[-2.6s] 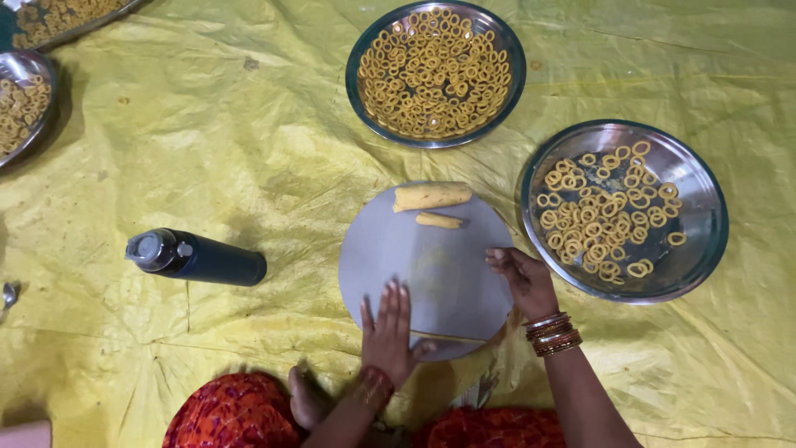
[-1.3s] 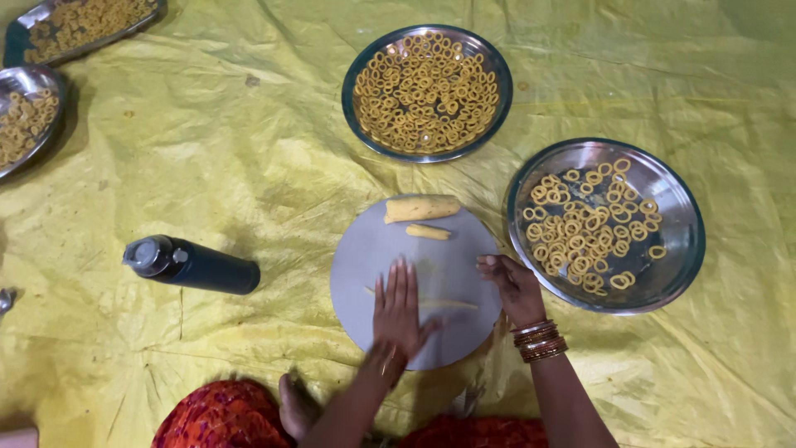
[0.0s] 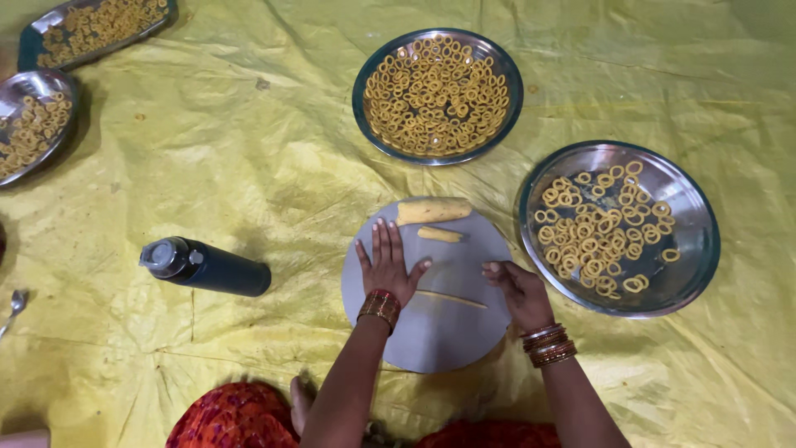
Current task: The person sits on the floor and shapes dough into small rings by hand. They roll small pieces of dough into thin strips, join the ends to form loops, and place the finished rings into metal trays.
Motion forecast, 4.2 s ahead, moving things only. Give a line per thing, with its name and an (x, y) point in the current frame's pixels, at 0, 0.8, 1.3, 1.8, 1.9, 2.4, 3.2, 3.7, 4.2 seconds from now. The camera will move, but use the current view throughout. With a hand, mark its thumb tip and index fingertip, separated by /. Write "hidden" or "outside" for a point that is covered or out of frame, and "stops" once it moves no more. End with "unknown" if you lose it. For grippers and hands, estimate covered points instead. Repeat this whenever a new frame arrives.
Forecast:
thin dough strip: (429, 294) (430, 287) (425, 320) (434, 306) (432, 320) (424, 295) (424, 309) (428, 309) (428, 334)
left hand: (427, 261)/(389, 225) (441, 260)/(405, 217) (446, 375)/(421, 316) (453, 342)/(426, 288) (454, 368)/(425, 310) (490, 286)/(468, 233) (487, 315)/(459, 259) (501, 310)/(477, 257) (499, 351)/(482, 302)

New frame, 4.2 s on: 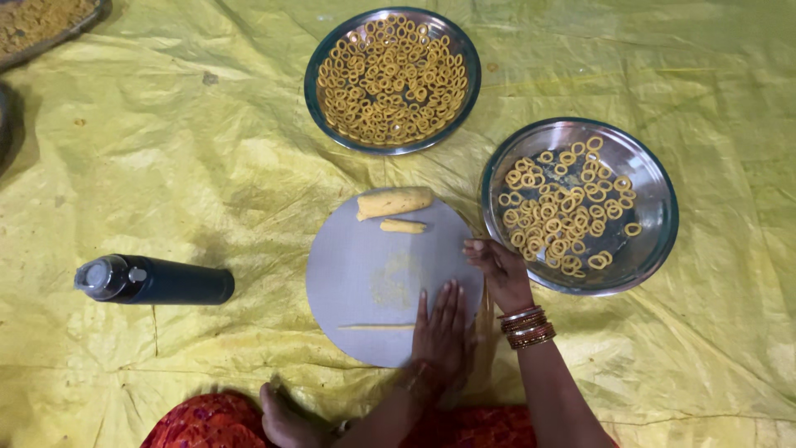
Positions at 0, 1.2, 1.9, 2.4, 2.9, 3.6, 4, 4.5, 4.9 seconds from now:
thin dough strip: (405, 326) (400, 286) (403, 271) (406, 274) (393, 280) (396, 300) (394, 274) (396, 285) (397, 292)
left hand: (477, 337)/(458, 290) (436, 265)/(404, 230) (405, 265)/(376, 235) (354, 278)/(357, 275) (335, 264)/(335, 241) (392, 283)/(363, 242) (387, 236)/(358, 203) (386, 251)/(358, 219) (392, 268)/(359, 234)
right hand: (481, 254)/(472, 246) (486, 251)/(480, 254) (487, 263)/(479, 251) (484, 263)/(472, 254) (482, 263)/(471, 254) (477, 262)/(466, 253) stops

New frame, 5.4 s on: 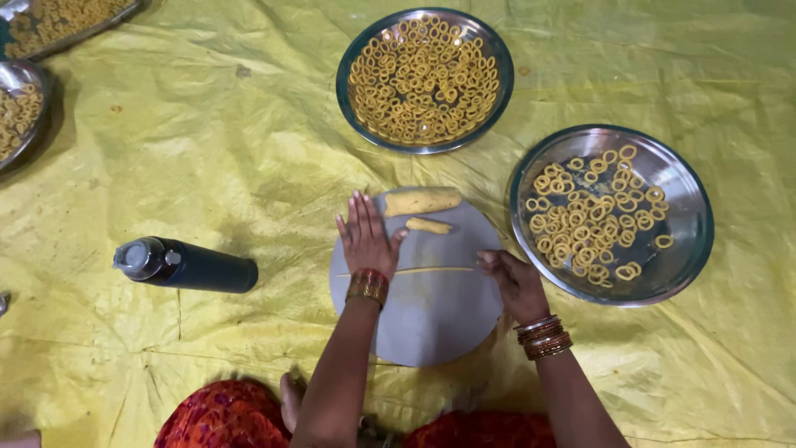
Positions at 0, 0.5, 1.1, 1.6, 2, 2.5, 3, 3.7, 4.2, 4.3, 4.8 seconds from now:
thin dough strip: (410, 270) (407, 288) (412, 308) (408, 276) (411, 270) (414, 291) (416, 288) (417, 308) (413, 283) (413, 280) (418, 275)
left hand: (407, 225)/(365, 195) (423, 298)/(389, 255) (430, 339)/(396, 288) (417, 300)/(377, 262) (418, 284)/(380, 247) (421, 323)/(384, 282) (428, 324)/(392, 280) (461, 336)/(424, 282) (473, 291)/(440, 240) (480, 309)/(447, 256) (482, 298)/(450, 248)

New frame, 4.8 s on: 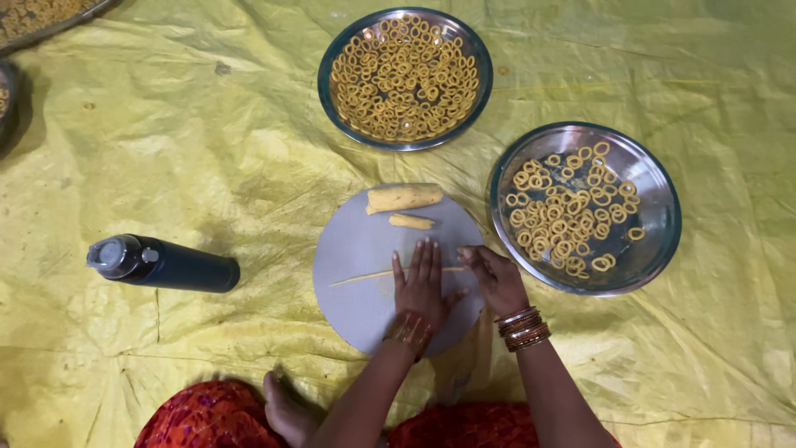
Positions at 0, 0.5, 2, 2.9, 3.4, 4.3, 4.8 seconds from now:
thin dough strip: (403, 271) (401, 302) (402, 320) (407, 302) (392, 302) (405, 282) (407, 286)
left hand: (466, 293)/(434, 245) (469, 366)/(440, 305) (413, 388)/(387, 334) (366, 315)/(366, 287) (363, 307)/(328, 272) (383, 376)/(362, 288) (385, 370)/(364, 285)
right hand: (472, 256)/(464, 252) (476, 260)/(464, 249) (478, 259)/(471, 251) (461, 319)/(459, 308) (405, 331)/(421, 295) (375, 302)/(410, 268) (377, 312)/(413, 278)

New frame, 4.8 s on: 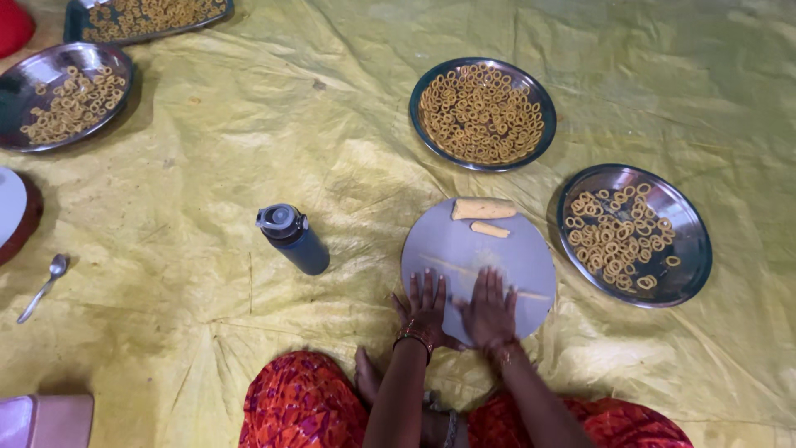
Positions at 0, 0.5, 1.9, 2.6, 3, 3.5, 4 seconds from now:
thin dough strip: (483, 276) (484, 293) (487, 302) (490, 290) (491, 295) (486, 280) (487, 279)
right hand: (456, 298)/(486, 271) (453, 329)/(479, 294) (434, 301)/(442, 268) (434, 300)/(442, 261) (436, 307)/(438, 266) (440, 309)/(458, 271) (440, 307)/(462, 270)

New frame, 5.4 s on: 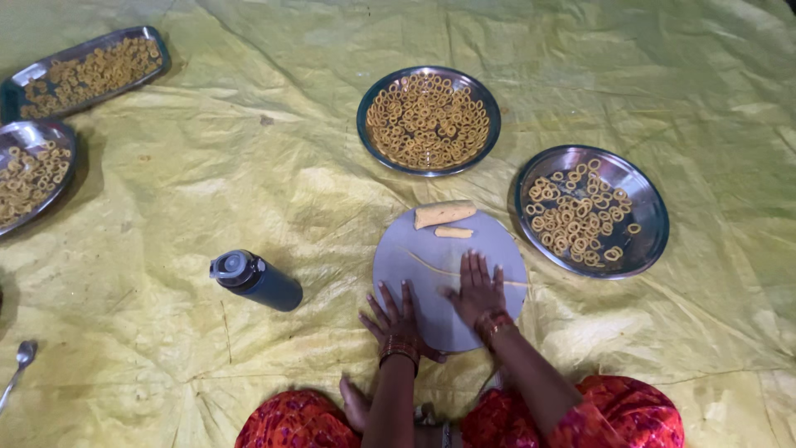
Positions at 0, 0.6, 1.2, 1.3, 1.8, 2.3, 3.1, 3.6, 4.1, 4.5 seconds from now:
thin dough strip: (470, 276) (468, 279) (463, 300) (464, 301) (466, 295) (471, 297) (482, 302) stops
left hand: (441, 364)/(402, 280) (441, 364)/(401, 279) (445, 363)/(401, 280) (446, 362)/(401, 280) (396, 302)/(401, 277) (411, 284)/(407, 282) (411, 297)/(406, 290) (414, 301)/(411, 294) (419, 307)/(416, 292) (419, 307)/(412, 293)
right hand: (443, 287)/(468, 255) (450, 295)/(475, 261) (467, 319)/(477, 286) (473, 290)/(481, 261) (445, 296)/(445, 276) (444, 298)/(441, 290) (434, 304)/(434, 299) (432, 305)/(432, 299) (431, 304)/(432, 296) (435, 299)/(431, 291)

